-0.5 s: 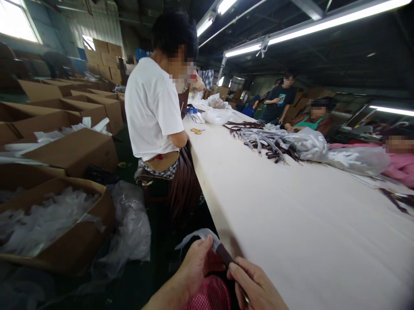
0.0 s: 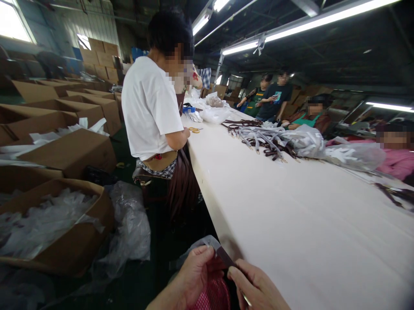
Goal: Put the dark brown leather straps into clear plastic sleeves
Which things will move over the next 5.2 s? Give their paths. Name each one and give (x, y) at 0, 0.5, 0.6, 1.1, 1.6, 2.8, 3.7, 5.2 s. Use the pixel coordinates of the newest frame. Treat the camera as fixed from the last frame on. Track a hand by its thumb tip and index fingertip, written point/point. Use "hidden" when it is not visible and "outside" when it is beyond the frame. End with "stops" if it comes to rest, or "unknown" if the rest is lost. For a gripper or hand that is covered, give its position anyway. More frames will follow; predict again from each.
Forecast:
dark brown leather strap: (226, 257) (228, 263) (224, 259) (242, 266) (245, 267) outside (279, 223) (290, 248)
clear plastic sleeve: (201, 242) (196, 245) (197, 248) (211, 254) (197, 277) (252, 282) (246, 266) (262, 272)
left hand: (215, 246)/(219, 254) (214, 249)/(216, 263) (212, 251)/(216, 267) (227, 308)/(227, 303) (229, 290)/(221, 292) outside/(264, 300) (245, 248)/(255, 284) (283, 288)/(277, 298)
right hand: (227, 267)/(229, 286) (231, 268)/(234, 264) (227, 264)/(228, 255) (241, 266)/(230, 265) (251, 269)/(245, 271) (276, 253)/(280, 266) (286, 260)/(283, 278) (270, 280)/(269, 289)

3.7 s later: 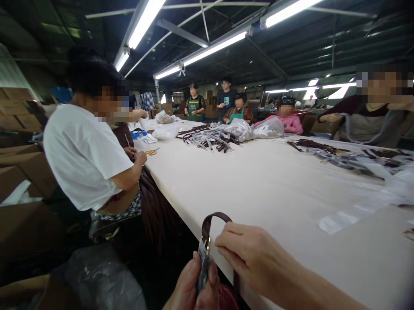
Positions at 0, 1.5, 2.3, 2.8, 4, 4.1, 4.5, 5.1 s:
dark brown leather strap: (215, 215) (232, 229) (218, 234) (222, 246) (224, 253) (226, 252) (231, 246) (231, 234)
clear plastic sleeve: (203, 269) (219, 265) (205, 274) (215, 278) (216, 273) (215, 275) (207, 288) (215, 253)
left hand: (198, 253)/(214, 280) (226, 269)/(236, 279) (203, 255)/(216, 270) (210, 264)/(223, 290) (219, 274)/(227, 285) unknown
right hand: (219, 244)/(222, 261) (227, 267)/(228, 275) (224, 271)/(215, 272) (221, 263)/(226, 285) (232, 269)/(226, 272) (233, 263)/(224, 246) (222, 258)/(220, 262) (225, 226)/(232, 238)

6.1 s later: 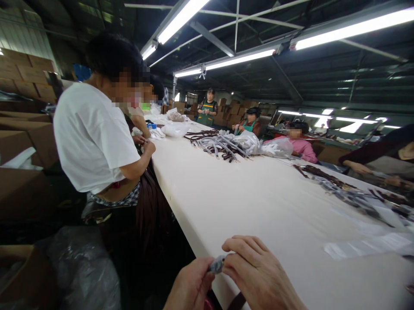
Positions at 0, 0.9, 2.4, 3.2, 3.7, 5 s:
dark brown leather strap: (237, 302) (227, 299) outside (236, 277) (238, 298) (237, 271)
clear plastic sleeve: (217, 265) (211, 263) (224, 309) (216, 291) (215, 300) outside
left hand: (216, 270)/(221, 277) (210, 271)/(216, 267) (222, 307)/outside (217, 296)/outside (224, 307)/(221, 307) (208, 269)/(204, 283)
right hand: (227, 259)/(227, 270) (231, 260)/(223, 264) (240, 301)/outside (239, 297)/(233, 297) (248, 300)/(240, 304) (236, 280)/(229, 277)

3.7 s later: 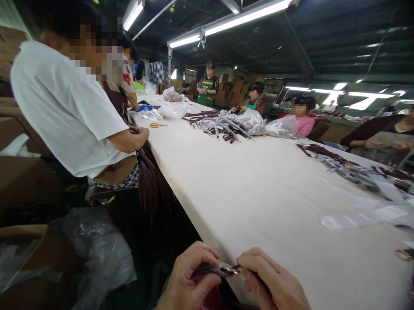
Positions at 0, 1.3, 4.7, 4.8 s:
dark brown leather strap: (235, 270) (236, 246) outside outside
clear plastic sleeve: (213, 271) (170, 287) (26, 239) (16, 241)
left hand: (222, 277)/(219, 276) (206, 245)/(203, 256) outside/(97, 4) outside
right hand: (246, 272)/(237, 274) (234, 254)/(227, 251) outside outside

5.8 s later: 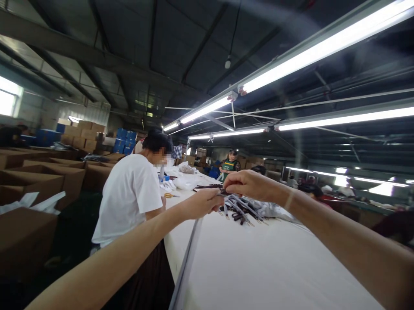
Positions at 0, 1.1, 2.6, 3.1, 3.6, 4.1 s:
dark brown leather strap: (220, 194) (227, 232) (225, 233) (221, 221) (216, 209) (215, 228)
clear plastic sleeve: (188, 258) (221, 257) (219, 248) (216, 235) (212, 221) (212, 236)
left hand: (224, 199)/(221, 208) (242, 199)/(251, 213) (234, 214)/(238, 229) unknown
right hand: (227, 190)/(229, 194) (239, 195)/(241, 191) unknown

